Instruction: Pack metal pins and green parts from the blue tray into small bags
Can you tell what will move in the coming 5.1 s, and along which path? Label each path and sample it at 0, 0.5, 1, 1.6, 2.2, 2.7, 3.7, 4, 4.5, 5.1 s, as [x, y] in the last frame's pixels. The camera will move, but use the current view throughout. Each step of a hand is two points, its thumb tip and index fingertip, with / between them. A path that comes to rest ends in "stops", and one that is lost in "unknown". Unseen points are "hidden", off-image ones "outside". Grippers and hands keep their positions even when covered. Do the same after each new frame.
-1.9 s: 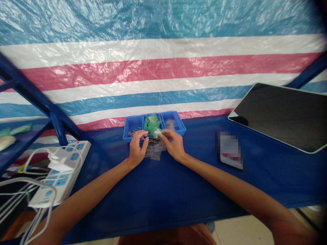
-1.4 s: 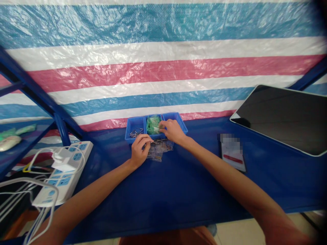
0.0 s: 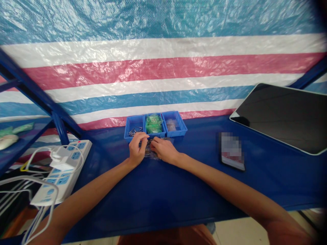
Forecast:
left hand: [146, 138]/[149, 138] [152, 139]/[154, 138] [153, 140]/[154, 138] [155, 141]/[154, 142] [155, 142]/[153, 142] [153, 141]/[153, 143] [154, 142]/[155, 145] [154, 142]/[155, 146] [155, 142]/[154, 148] [155, 141]/[153, 149]
right hand: [153, 147]/[152, 148] [155, 143]/[153, 145] [158, 139]/[158, 138] [160, 139]/[159, 139] [159, 139]/[159, 142] [158, 141]/[156, 141] [157, 142]/[156, 146] stops

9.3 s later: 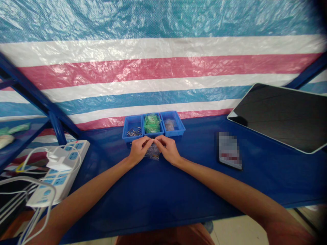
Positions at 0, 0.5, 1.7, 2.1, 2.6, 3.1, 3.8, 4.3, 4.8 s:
small metal pin: hidden hidden [152, 141] [150, 139] [138, 128] hidden hidden hidden hidden
left hand: [152, 141]/[152, 145] [152, 140]/[152, 144] [149, 139]/[149, 146] [147, 140]/[147, 139] [138, 132]/[138, 128] [138, 133]/[141, 133] [141, 135]/[144, 134] [153, 141]/[153, 138] [151, 141]/[151, 141]
right hand: [156, 141]/[154, 144] [157, 139]/[156, 143] [156, 140]/[156, 143] [158, 139]/[156, 143] [154, 145]/[153, 145] [153, 149]/[153, 144] [156, 143]/[154, 144] [160, 138]/[157, 139] [156, 142]/[153, 141]

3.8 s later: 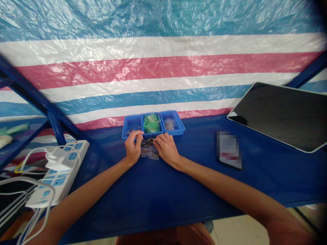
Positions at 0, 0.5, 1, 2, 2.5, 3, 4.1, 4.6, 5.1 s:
small clear zip bag: [154, 144] [156, 141] [153, 139] [153, 137] [151, 139] stops
left hand: [141, 135]/[144, 134] [152, 141]/[153, 138] [151, 140]/[151, 141] [148, 139]/[149, 136] [147, 140]/[147, 137] [149, 140]/[150, 138] [148, 139]/[148, 135] [148, 140]/[147, 135] [149, 141]/[151, 138]
right hand: [155, 143]/[154, 143] [160, 138]/[157, 139] [155, 141]/[153, 140] [160, 140]/[155, 131] [157, 142]/[152, 137] [158, 140]/[155, 140] [159, 139]/[154, 136] [156, 142]/[153, 137] [157, 140]/[155, 141]

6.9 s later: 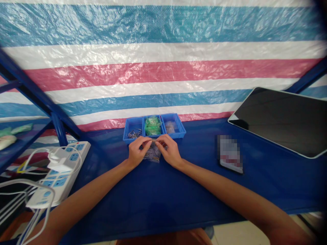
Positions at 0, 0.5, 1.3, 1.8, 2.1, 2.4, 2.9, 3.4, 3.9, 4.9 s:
small clear zip bag: [154, 142] [152, 144] [153, 141] [174, 119] [179, 119] [185, 120] [175, 126] [171, 126] stops
left hand: [151, 143]/[152, 142] [149, 144]/[150, 144] [149, 142]/[151, 137] [147, 141]/[149, 137] [147, 141]/[149, 139] [147, 141]/[149, 139] [148, 142]/[150, 142] [145, 140]/[148, 140] stops
right hand: [158, 143]/[155, 143] [157, 144]/[154, 143] [156, 145]/[154, 144] [173, 123]/[177, 124] [176, 122]/[181, 120] [177, 123]/[188, 116] [176, 124]/[182, 115] [154, 148]/[153, 145] [152, 151]/[152, 148] [155, 147]/[152, 148]

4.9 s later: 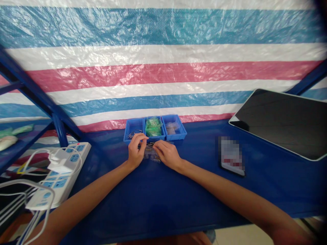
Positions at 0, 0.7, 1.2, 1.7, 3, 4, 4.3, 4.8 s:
left hand: [146, 141]/[148, 140] [154, 145]/[154, 144] [150, 145]/[154, 143] [150, 144]/[154, 143] [149, 143]/[151, 140] [149, 142]/[149, 138] [147, 142]/[148, 138] [152, 144]/[151, 141]
right hand: [155, 149]/[153, 149] [160, 143]/[157, 142] [158, 143]/[156, 145] [158, 144]/[156, 146] [159, 145]/[154, 138] [163, 143]/[156, 138] [156, 148]/[153, 145] [159, 144]/[157, 144]

